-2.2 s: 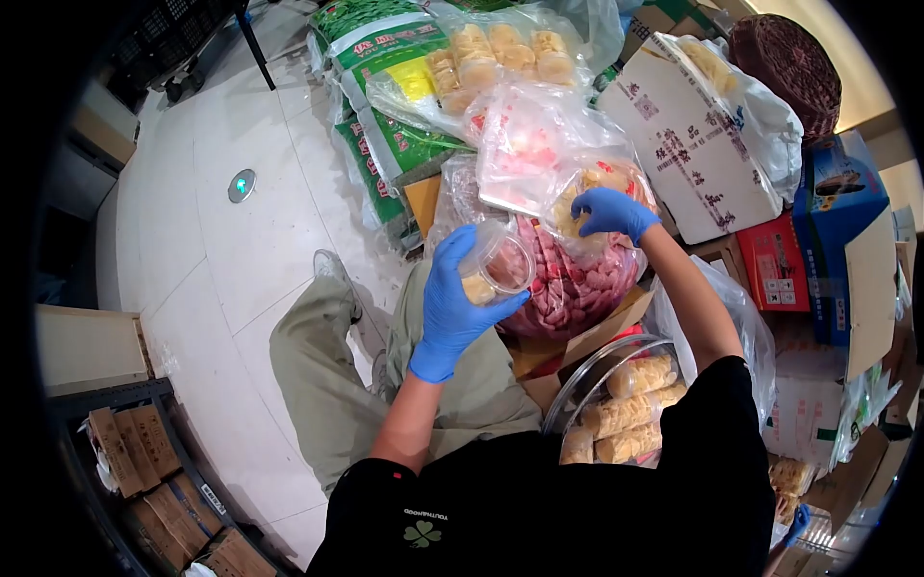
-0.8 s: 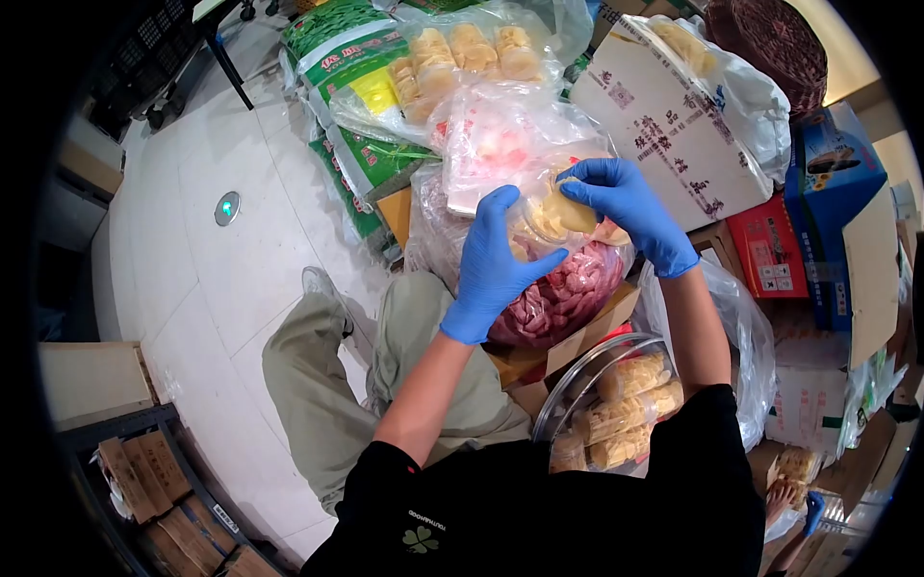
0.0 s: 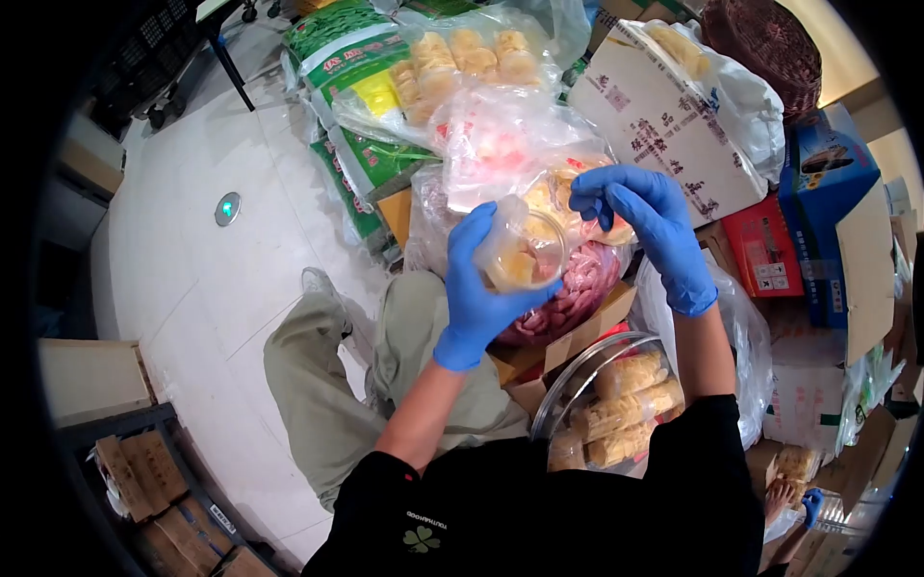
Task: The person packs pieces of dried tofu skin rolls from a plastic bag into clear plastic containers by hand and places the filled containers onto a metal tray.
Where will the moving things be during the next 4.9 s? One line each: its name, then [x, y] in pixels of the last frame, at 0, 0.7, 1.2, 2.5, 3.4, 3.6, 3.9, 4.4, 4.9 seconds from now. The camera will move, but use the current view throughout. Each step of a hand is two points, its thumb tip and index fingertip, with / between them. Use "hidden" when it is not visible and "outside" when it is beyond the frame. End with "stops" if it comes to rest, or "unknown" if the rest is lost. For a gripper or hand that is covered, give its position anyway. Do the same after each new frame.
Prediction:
clear plastic container: [523, 248] [467, 286] [449, 289] [483, 284] [506, 251] [507, 249] [536, 220] [528, 237] [510, 252]
round dried tofu skin slice: [514, 268] [452, 306] [436, 308] [467, 301] hidden hidden hidden hidden hidden
dried tofu skin pieces: hidden hidden hidden [565, 191] [529, 225] [541, 222] [545, 212] [523, 248] hidden
left hand: [551, 277]/[487, 212] [498, 308]/[439, 254] [482, 311]/[417, 258] [509, 306]/[458, 250] [540, 270]/[480, 211] [542, 268]/[482, 209] [569, 241]/[512, 185] [557, 263]/[496, 202] [539, 275]/[492, 217]
right hand: [606, 194]/[580, 185] [556, 208]/[545, 198] [548, 216]/[548, 207] [578, 174]/[559, 174] [525, 231]/[518, 215] [531, 227]/[522, 212] [573, 195]/[548, 185] [584, 204]/[569, 189] [535, 309]/[517, 269]

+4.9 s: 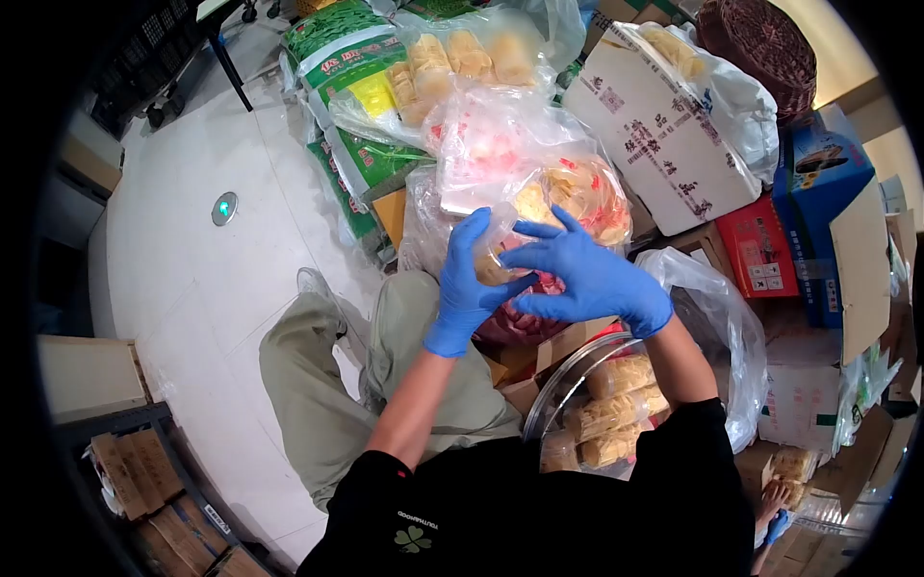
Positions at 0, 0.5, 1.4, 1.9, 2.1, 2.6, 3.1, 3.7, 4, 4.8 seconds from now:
clear plastic container: [501, 250] [515, 260] [476, 262] [467, 266] [467, 268] [471, 269] [494, 241] [500, 255] [490, 280] [462, 287]
round dried tofu skin slice: hidden hidden hidden hidden [560, 184] [560, 188] [542, 194] [490, 274] hidden hidden
left hand: [530, 273]/[484, 215] [534, 303]/[504, 234] [504, 286]/[449, 230] [500, 288]/[441, 233] [500, 291]/[440, 234] [502, 291]/[444, 233] [520, 255]/[473, 203] [532, 284]/[481, 216] [519, 311]/[467, 247] [491, 312]/[439, 254]
right hand: [525, 306]/[507, 266] [505, 315]/[497, 286] [553, 184]/[548, 175] [559, 201]/[553, 197] [560, 226]/[553, 209] [563, 216]/[567, 204] [565, 192]/[560, 180] [523, 270]/[516, 252] [502, 356]/[490, 323] [545, 204]/[540, 206]

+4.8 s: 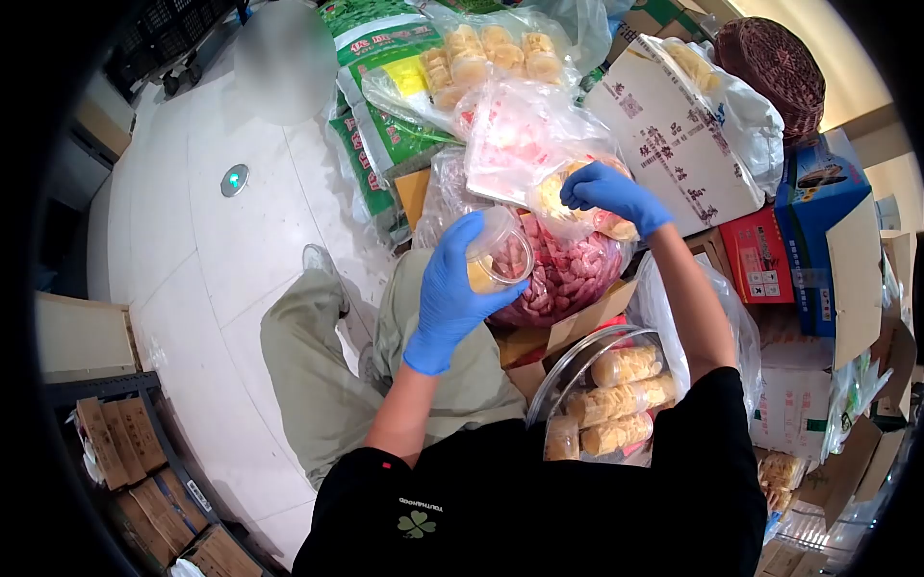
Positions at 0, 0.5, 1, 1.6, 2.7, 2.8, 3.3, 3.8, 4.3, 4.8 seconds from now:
clear plastic container: [498, 254] [492, 256] [493, 256] [501, 258] [537, 235] [536, 229] [589, 176] [594, 171] [574, 208] [525, 223]
dried tofu skin pieces: hidden hidden [569, 184] [575, 178] [583, 209] [584, 204] [592, 179] [581, 188] [556, 223] [516, 227]
left hand: [521, 282]/[481, 219] [515, 280]/[473, 218] [514, 278]/[474, 217] [527, 280]/[484, 221] [562, 255]/[522, 196] [571, 250]/[525, 191] [624, 206]/[556, 135] [621, 206]/[552, 125] [601, 245]/[549, 147] [557, 248]/[496, 173]
right hand: [569, 193]/[563, 195] [542, 202]/[542, 174] [563, 175]/[561, 171] [582, 158]/[571, 159] [551, 177]/[556, 211] [539, 196]/[547, 218] [589, 148]/[577, 159] [631, 118]/[603, 149] [637, 126]/[606, 143] [578, 189]/[566, 186]

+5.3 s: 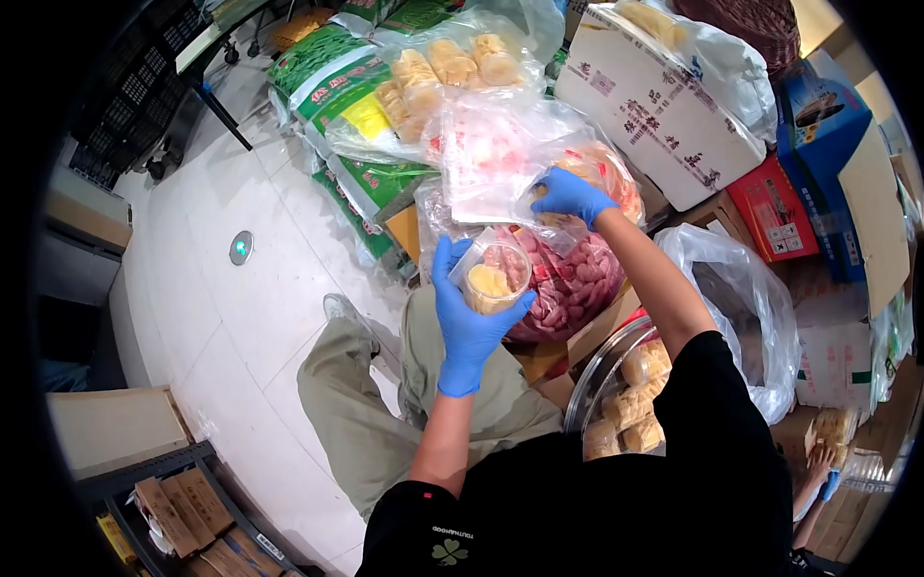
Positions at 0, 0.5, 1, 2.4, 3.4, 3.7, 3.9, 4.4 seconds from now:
clear plastic container: [492, 274] [491, 280] [490, 286] [493, 286] [505, 264] [511, 260] [498, 275] [480, 290]
dried tofu skin pieces: hidden hidden [560, 183] [564, 189] [524, 249] [505, 279] [490, 290] [473, 302]
right hand: [533, 203]/[532, 185] [546, 179]/[546, 180] [554, 164]/[548, 169] [562, 157]/[556, 164] [507, 231]/[501, 245] [562, 198]/[527, 228] [575, 156]/[557, 169] [542, 213]/[539, 199]

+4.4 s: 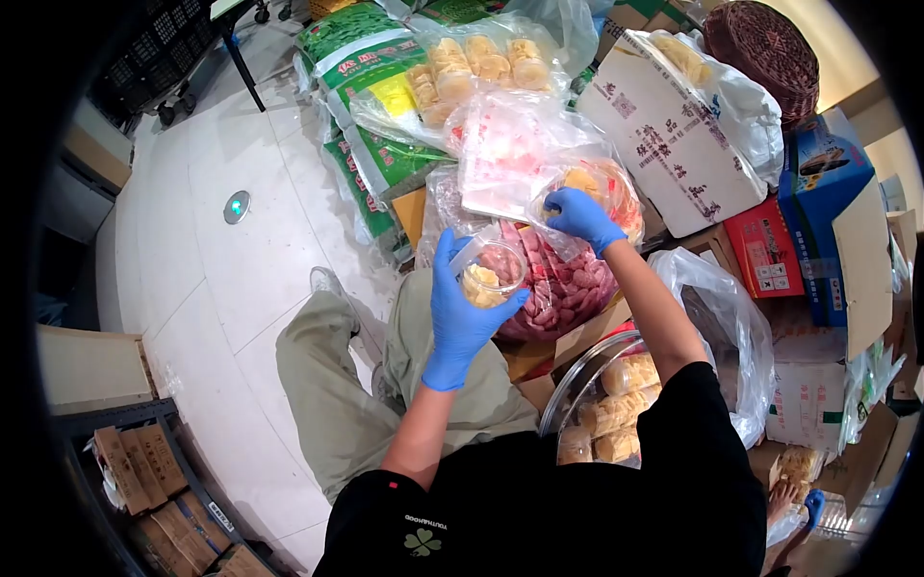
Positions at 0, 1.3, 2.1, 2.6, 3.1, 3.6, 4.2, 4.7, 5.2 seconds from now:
clear plastic container: [489, 273] [494, 270] [500, 268] [510, 265] [525, 248] [532, 250] [508, 257] [490, 265] [485, 267]
dried tofu skin pieces: [481, 283] [488, 280] [494, 277] [501, 278] hidden hidden hidden hidden hidden
dried tofu skin pieces: hidden [580, 188] [578, 187] [569, 205] [517, 258] [521, 262] [498, 269] [480, 274] [475, 277]
left hand: [525, 288]/[452, 229] [528, 290]/[454, 230] [533, 286]/[461, 224] [541, 285]/[475, 224] [559, 271]/[486, 203] [566, 270]/[490, 204] [540, 275]/[470, 215] [523, 282]/[455, 224] [517, 285]/[448, 226]
right hand: [549, 216]/[548, 203] [590, 167]/[576, 166] [590, 170]/[575, 168] [583, 173]/[569, 185] [571, 219]/[540, 217] [591, 218]/[542, 215] [585, 188]/[575, 187] [580, 216]/[574, 204] [589, 200]/[588, 196]

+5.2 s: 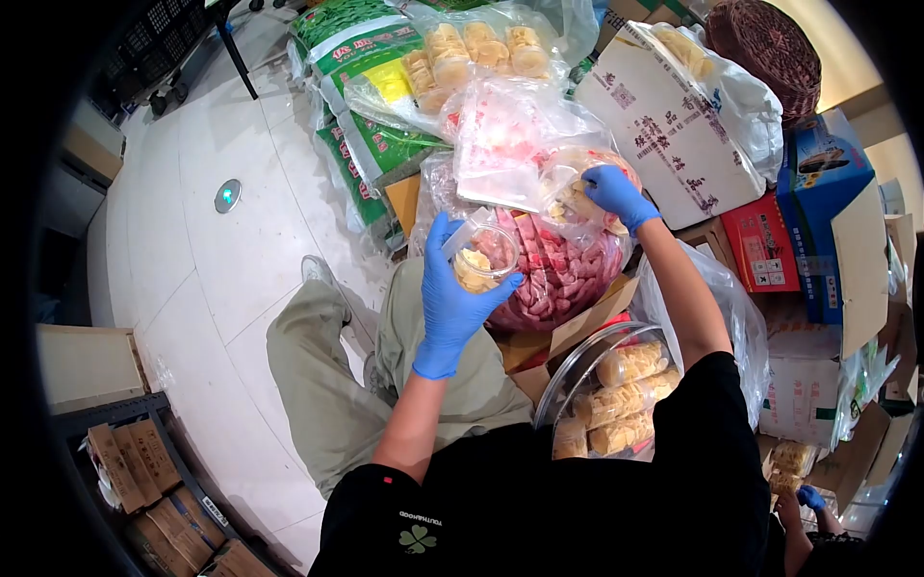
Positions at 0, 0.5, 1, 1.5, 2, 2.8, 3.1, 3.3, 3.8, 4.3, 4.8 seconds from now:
clear plastic container: [482, 255] [487, 255] [505, 253] [515, 270] [503, 271] [483, 274] [486, 272] stops
dried tofu skin pieces: [472, 265] [478, 265] [493, 266] hidden hidden hidden hidden hidden hidden hidden hidden
round dried tofu skin slice: hidden [580, 183] [545, 224] [510, 273] [497, 277] [479, 283] [480, 281] stops
left hand: [515, 274]/[445, 213] [520, 273]/[450, 212] [534, 273]/[467, 212] [553, 294]/[480, 221] [541, 302]/[476, 229] [516, 292]/[445, 229] stops
right hand: [586, 190]/[586, 185] [582, 179]/[584, 179] [558, 232]/[544, 213] [547, 271]/[538, 250] [520, 337]/[506, 302] [565, 185]/[566, 182] [564, 184]/[566, 184] [564, 183]/[567, 183] [568, 198]/[567, 191] [571, 181]/[572, 176] [570, 189]/[563, 181]

